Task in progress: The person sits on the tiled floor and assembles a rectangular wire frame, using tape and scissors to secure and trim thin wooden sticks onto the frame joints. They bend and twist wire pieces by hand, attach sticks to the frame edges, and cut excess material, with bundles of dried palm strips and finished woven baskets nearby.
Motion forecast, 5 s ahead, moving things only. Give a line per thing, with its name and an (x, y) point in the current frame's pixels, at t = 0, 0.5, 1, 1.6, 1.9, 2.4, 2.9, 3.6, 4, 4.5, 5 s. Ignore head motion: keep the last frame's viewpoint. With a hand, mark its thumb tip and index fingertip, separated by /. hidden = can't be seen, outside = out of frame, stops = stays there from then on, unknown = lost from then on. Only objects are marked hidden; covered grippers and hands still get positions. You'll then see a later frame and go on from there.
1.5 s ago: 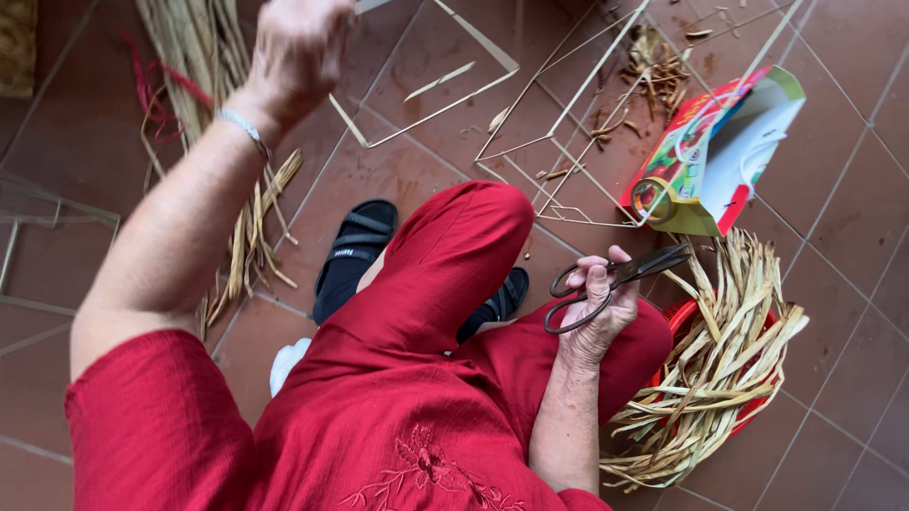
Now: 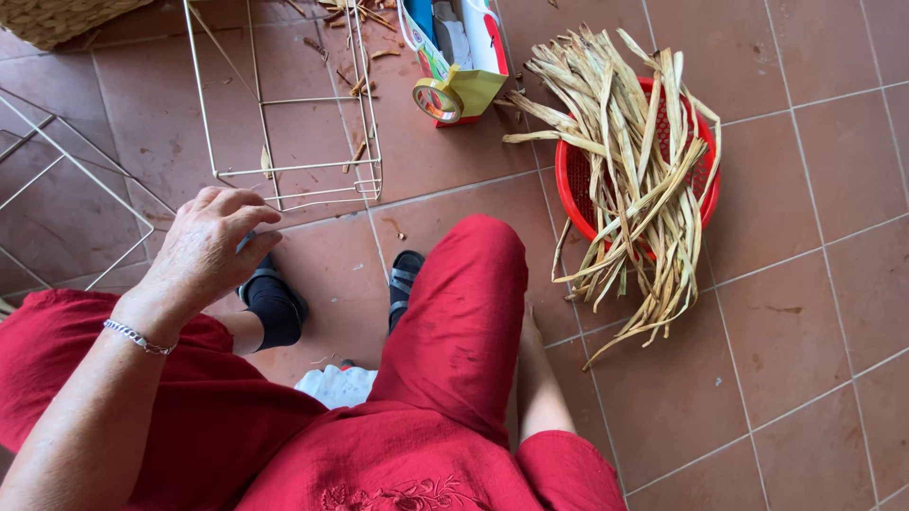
rectangular wire box frame: (288, 99) (288, 99) (288, 99) (296, 108) (290, 109) (293, 119) (280, 127) (269, 137) (256, 163) (249, 172) (276, 142)
left hand: (274, 240)/(274, 218) (241, 221)/(236, 201) (237, 236)/(231, 219) (334, 205)/(335, 190) (369, 143)/(374, 137) (371, 162)/(378, 166) (333, 174)/(344, 177) (309, 185)/(335, 181) (287, 218)/(297, 226) (281, 230)/(299, 228) (287, 213)/(295, 217)
right hand: (490, 281)/(495, 273) (451, 99)/(461, 77) (402, 134)/(401, 128) (395, 168)/(369, 155) (390, 171)/(363, 150) (398, 143)/(389, 127) (473, 213)/(472, 211) (477, 277)/(484, 278) (483, 266)/(495, 270) (478, 265)/(494, 269) (501, 216)/(459, 192)

